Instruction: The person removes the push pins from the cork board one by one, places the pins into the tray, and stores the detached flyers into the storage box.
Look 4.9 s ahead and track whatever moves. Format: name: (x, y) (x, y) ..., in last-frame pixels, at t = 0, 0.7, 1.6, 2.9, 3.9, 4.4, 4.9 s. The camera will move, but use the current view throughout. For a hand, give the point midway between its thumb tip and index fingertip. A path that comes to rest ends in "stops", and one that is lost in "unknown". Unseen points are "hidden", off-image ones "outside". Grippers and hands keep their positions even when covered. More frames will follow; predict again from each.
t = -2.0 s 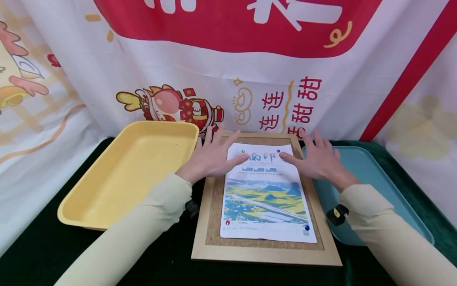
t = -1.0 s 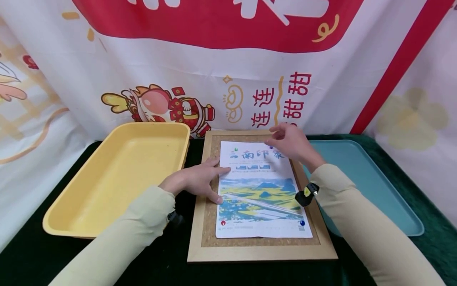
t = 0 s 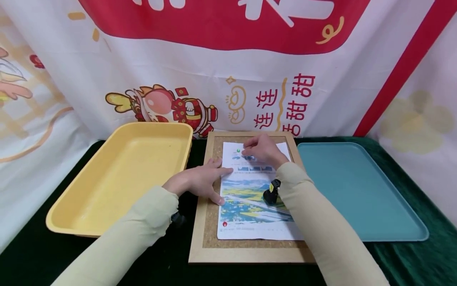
right hand: (240, 150) (236, 150) (234, 151) (235, 151) (241, 149) (260, 145) (276, 139)

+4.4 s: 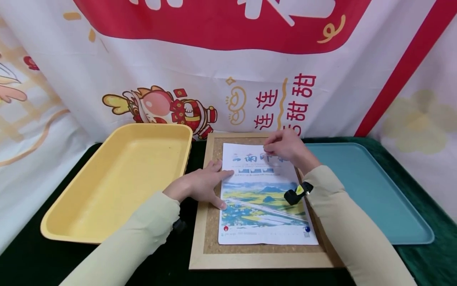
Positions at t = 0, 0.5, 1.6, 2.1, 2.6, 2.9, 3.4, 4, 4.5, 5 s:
right hand: (261, 146) (277, 140) (305, 144) (307, 149) (306, 150) (306, 150) (307, 150) (306, 148) (291, 142) (277, 148)

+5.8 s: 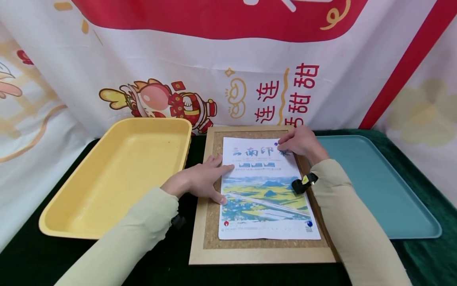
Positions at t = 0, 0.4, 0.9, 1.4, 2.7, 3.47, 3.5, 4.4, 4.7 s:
right hand: (274, 145) (273, 144) (272, 144) (272, 144) (277, 144) (299, 135) (300, 135) (312, 139) (314, 144)

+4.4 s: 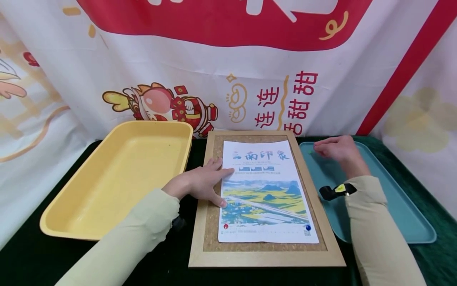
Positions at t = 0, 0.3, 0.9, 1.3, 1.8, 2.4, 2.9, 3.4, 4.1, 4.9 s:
right hand: (311, 144) (313, 149) (312, 152) (312, 153) (312, 153) (307, 143) (298, 138) (291, 138) (281, 139) (256, 147)

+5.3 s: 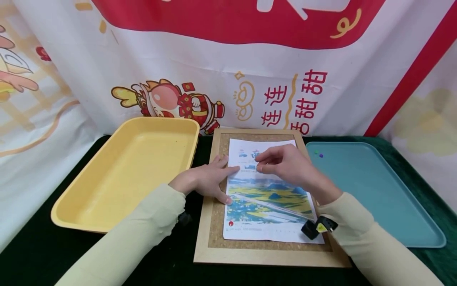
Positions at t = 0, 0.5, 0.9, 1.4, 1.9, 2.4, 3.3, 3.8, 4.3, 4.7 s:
right hand: (253, 165) (241, 191) (233, 211) (229, 224) (228, 225) (229, 225) (230, 220) (245, 191) (263, 171) (278, 159)

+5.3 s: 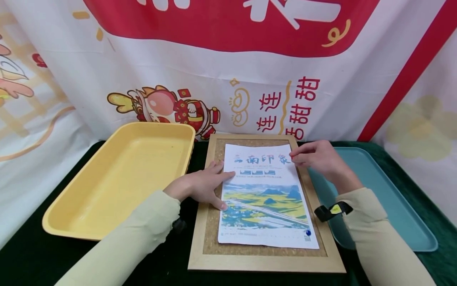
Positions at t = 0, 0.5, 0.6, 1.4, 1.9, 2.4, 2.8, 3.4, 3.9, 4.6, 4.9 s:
right hand: (287, 156) (300, 149) (303, 148) (316, 155) (317, 159) (318, 160) (318, 161) (318, 155) (312, 157) (305, 187) (303, 203)

